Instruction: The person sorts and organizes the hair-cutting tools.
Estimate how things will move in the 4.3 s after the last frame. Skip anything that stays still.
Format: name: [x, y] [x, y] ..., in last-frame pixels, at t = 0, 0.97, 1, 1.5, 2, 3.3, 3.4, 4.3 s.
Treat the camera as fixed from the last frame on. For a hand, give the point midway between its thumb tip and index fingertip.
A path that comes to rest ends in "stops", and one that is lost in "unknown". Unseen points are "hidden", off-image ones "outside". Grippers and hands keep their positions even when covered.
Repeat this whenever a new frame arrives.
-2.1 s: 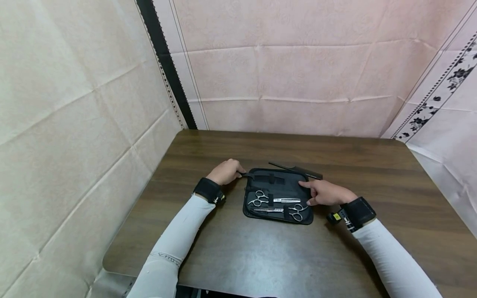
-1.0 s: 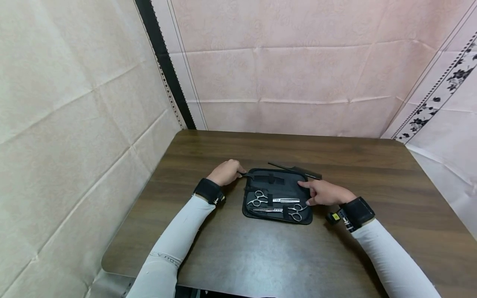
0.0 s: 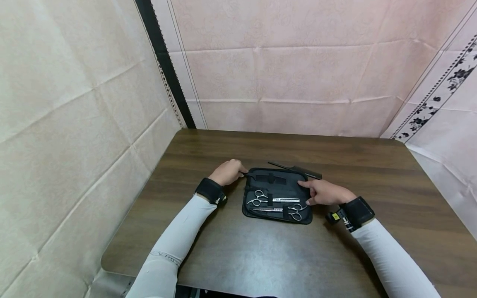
black wide comb: [262, 177] [264, 178] [264, 177] [266, 177] [269, 178] [267, 177] [267, 178] [274, 178]
right hand: [300, 193] [301, 192] [301, 192] [300, 193] [300, 193] [309, 200] stops

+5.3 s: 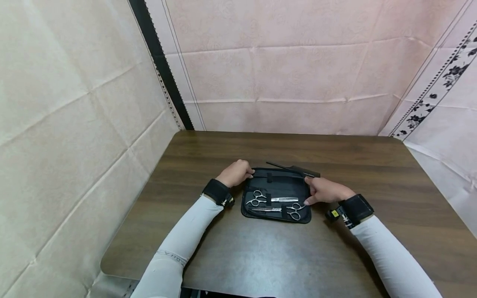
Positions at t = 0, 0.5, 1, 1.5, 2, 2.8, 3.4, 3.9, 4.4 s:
left hand: [252, 174] [252, 174] [253, 173] [250, 172] [253, 173] [261, 179] [271, 189] unknown
right hand: [308, 200] [302, 190] [301, 191] [302, 193] [302, 192] [303, 190] [305, 184] [305, 180] [313, 173]

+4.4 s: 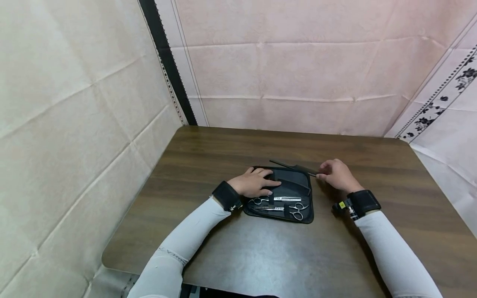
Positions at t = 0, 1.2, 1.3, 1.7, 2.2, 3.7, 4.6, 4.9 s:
black tail comb: [296, 168] [298, 165] [298, 164] [299, 162] [292, 157] [282, 167] [275, 164] [268, 164]
right hand: [317, 173] [318, 171] [318, 170] [318, 172] [313, 166] [296, 169] [300, 168] [309, 180]

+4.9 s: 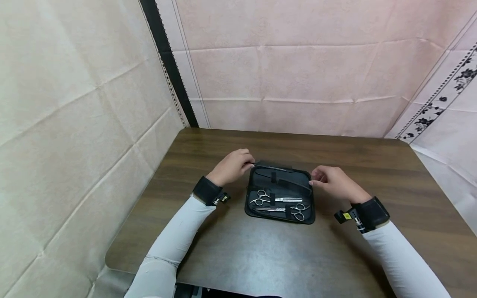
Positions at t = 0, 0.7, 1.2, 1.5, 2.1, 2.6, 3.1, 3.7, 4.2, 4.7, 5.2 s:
black tail comb: [269, 165] [250, 172] [248, 173] [249, 171] [251, 168] [252, 168] [251, 169] [253, 165] stops
left hand: [252, 166] [236, 171] [237, 172] [238, 168] [239, 162] [239, 161] [239, 164] [242, 158] stops

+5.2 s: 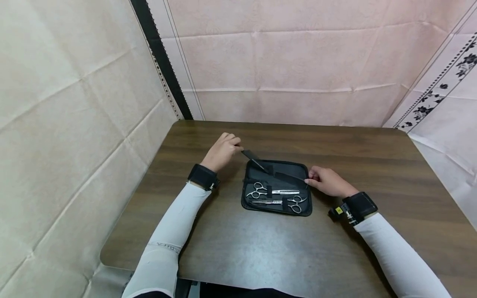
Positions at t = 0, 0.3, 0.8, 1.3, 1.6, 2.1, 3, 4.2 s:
black tail comb: [250, 156] [251, 155] [248, 159] [246, 162] [247, 168] stops
left hand: [239, 149] [240, 148] [237, 154] [234, 160] [235, 169] [235, 172] [237, 172] [236, 167]
right hand: [307, 180] [307, 180] [306, 180] [306, 180] [306, 181] [305, 181] [304, 181] [299, 173]

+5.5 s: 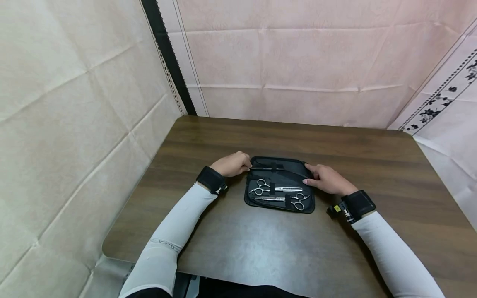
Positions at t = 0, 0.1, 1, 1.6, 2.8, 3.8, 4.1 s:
left hand: [248, 170] [248, 170] [250, 172] [249, 174] [233, 174] [237, 175] [237, 175]

